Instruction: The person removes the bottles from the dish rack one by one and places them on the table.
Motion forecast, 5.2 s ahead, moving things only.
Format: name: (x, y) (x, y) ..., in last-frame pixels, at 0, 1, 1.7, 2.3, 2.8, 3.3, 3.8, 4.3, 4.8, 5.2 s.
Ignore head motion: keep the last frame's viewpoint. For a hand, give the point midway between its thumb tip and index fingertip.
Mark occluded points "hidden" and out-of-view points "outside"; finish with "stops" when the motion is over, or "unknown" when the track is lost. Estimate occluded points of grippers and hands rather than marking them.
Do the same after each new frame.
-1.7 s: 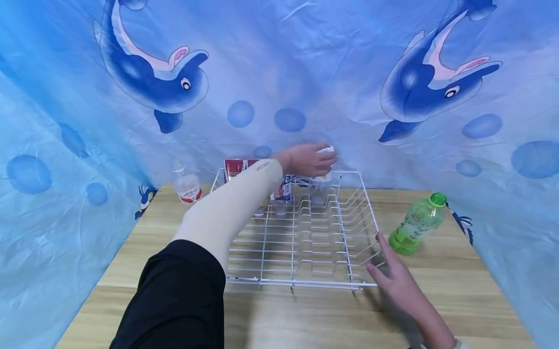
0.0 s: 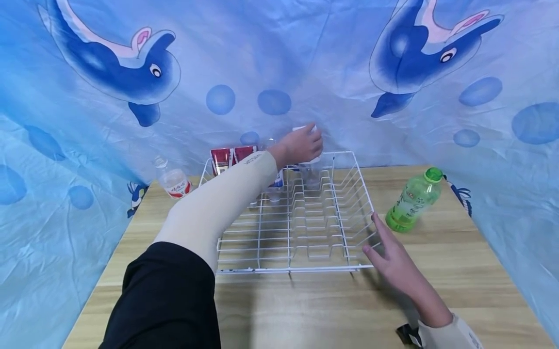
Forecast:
clear bottle with white and red label: (309, 159) (302, 159) (303, 179) (304, 187) (303, 191) (307, 195) (308, 201) (310, 204) (308, 206) (322, 200)
left hand: (308, 146) (293, 146) (289, 176) (290, 191) (292, 199) (298, 203) (305, 209) (306, 216) (303, 219) (277, 210)

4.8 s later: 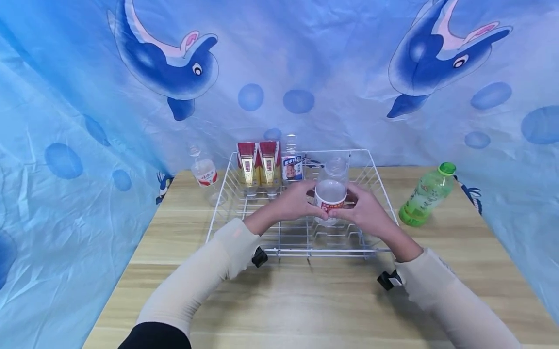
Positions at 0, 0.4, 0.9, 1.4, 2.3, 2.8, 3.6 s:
clear bottle with white and red label: (332, 192) (344, 187) (365, 178) (393, 178) (434, 207) (437, 221) (439, 222)
left hand: (325, 205) (302, 196) (256, 216) (231, 222) (222, 220) stops
right hand: (326, 200) (340, 189) (360, 182) (389, 182) (429, 213) (432, 227) (435, 228)

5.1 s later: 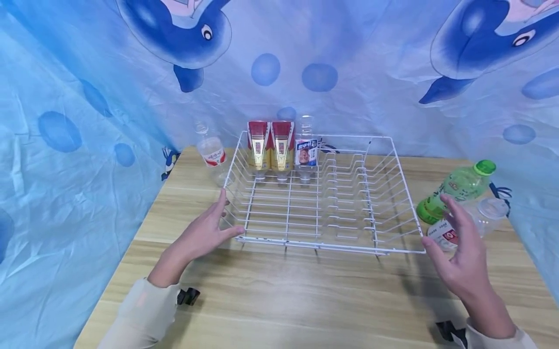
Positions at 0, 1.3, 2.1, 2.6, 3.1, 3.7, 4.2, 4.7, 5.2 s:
clear bottle with blue portrait label: (306, 151) (306, 151) (306, 151) (306, 151) (306, 151) (306, 151) (317, 154) stops
right hand: (435, 218) (397, 217) (398, 218) unknown

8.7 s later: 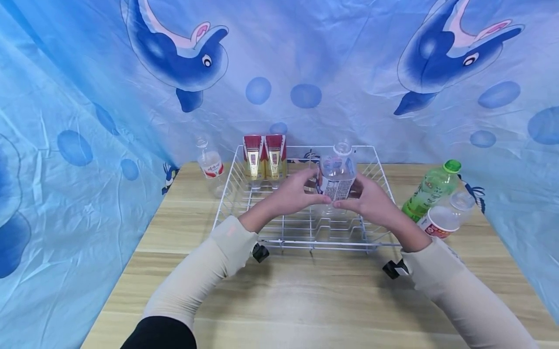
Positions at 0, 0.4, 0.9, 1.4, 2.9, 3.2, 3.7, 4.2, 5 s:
clear bottle with blue portrait label: (335, 178) (348, 177) (386, 174) (425, 183) (446, 206) (447, 210) (445, 215) (441, 219) (431, 233)
left hand: (327, 185) (320, 184) (291, 196) (257, 201) (234, 216) stops
right hand: (330, 188) (345, 191) (387, 193) (424, 204) (447, 229) (448, 233) (444, 236) (442, 239) (434, 254)

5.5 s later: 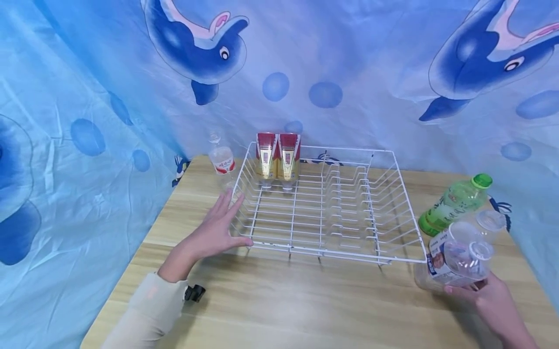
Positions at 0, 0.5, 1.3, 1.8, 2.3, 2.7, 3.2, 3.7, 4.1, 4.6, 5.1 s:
clear bottle with blue portrait label: (453, 262) (444, 264) (424, 251) (409, 253) stops

